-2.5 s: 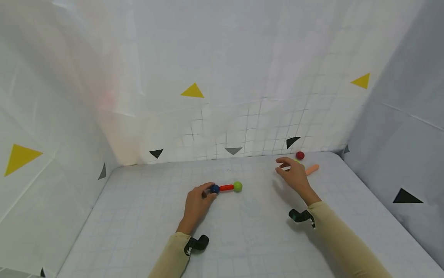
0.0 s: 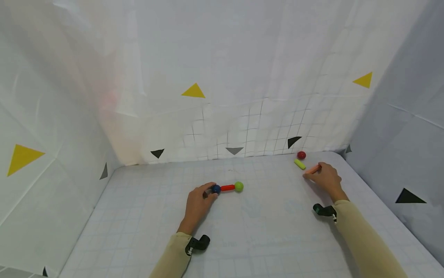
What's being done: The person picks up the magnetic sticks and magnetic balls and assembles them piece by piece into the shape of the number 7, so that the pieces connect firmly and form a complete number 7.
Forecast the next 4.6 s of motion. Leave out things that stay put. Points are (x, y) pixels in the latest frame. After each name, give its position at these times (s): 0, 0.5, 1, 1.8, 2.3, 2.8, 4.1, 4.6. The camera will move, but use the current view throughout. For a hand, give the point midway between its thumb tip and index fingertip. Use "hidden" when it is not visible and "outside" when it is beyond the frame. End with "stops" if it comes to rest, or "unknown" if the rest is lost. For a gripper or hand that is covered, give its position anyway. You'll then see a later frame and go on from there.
long peach magnetic stick: (312, 171) (312, 171) (311, 171) (298, 171) (292, 172) (286, 173) (269, 183) (258, 188)
right hand: (319, 171) (318, 171) (316, 172) (304, 170) (297, 171) (290, 173) (272, 183) (262, 188)

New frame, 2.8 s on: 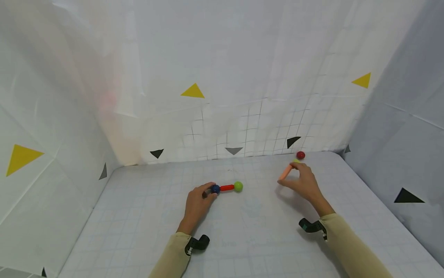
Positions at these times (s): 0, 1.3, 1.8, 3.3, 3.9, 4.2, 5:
long peach magnetic stick: (285, 173) (268, 183) (258, 188) (239, 201) stops
right hand: (290, 173) (271, 183) (261, 188) (242, 200) stops

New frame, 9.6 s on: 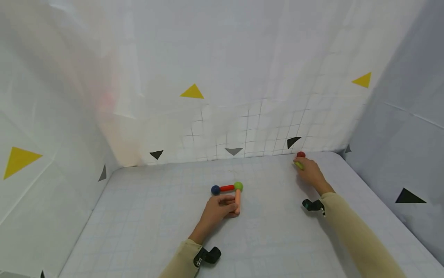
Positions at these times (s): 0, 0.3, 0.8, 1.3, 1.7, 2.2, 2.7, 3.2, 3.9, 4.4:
short lime-green magnetic stick: (299, 164) (298, 166) (297, 167) (296, 168) (295, 168) (290, 166) (283, 167) (277, 172) (268, 178) (260, 188)
right hand: (301, 166) (302, 167) (301, 168) (301, 168) (299, 169) (295, 166) (288, 167) (281, 171) (272, 178) (264, 188)

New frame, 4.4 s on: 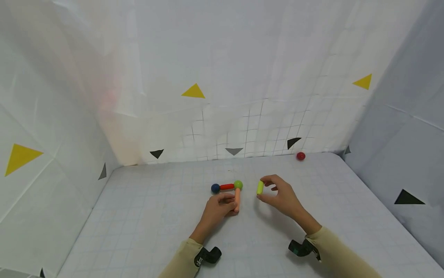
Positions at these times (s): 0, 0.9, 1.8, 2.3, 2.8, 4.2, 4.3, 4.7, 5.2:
short lime-green magnetic stick: (260, 188) (247, 207) (237, 219) (236, 221) (236, 220) (239, 220) (240, 220) (243, 221) (239, 222)
right hand: (264, 188) (250, 207) (241, 219) stops

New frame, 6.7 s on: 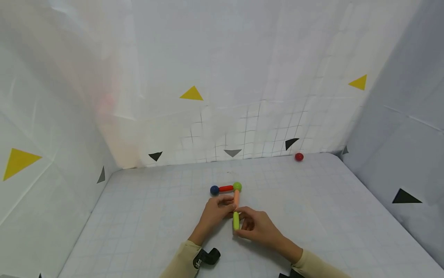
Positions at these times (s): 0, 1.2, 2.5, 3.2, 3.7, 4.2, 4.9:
left hand: (240, 202) (240, 201) (239, 209) stops
right hand: (238, 222) (239, 220) (239, 220) (239, 220) (246, 208) (268, 179) (300, 152)

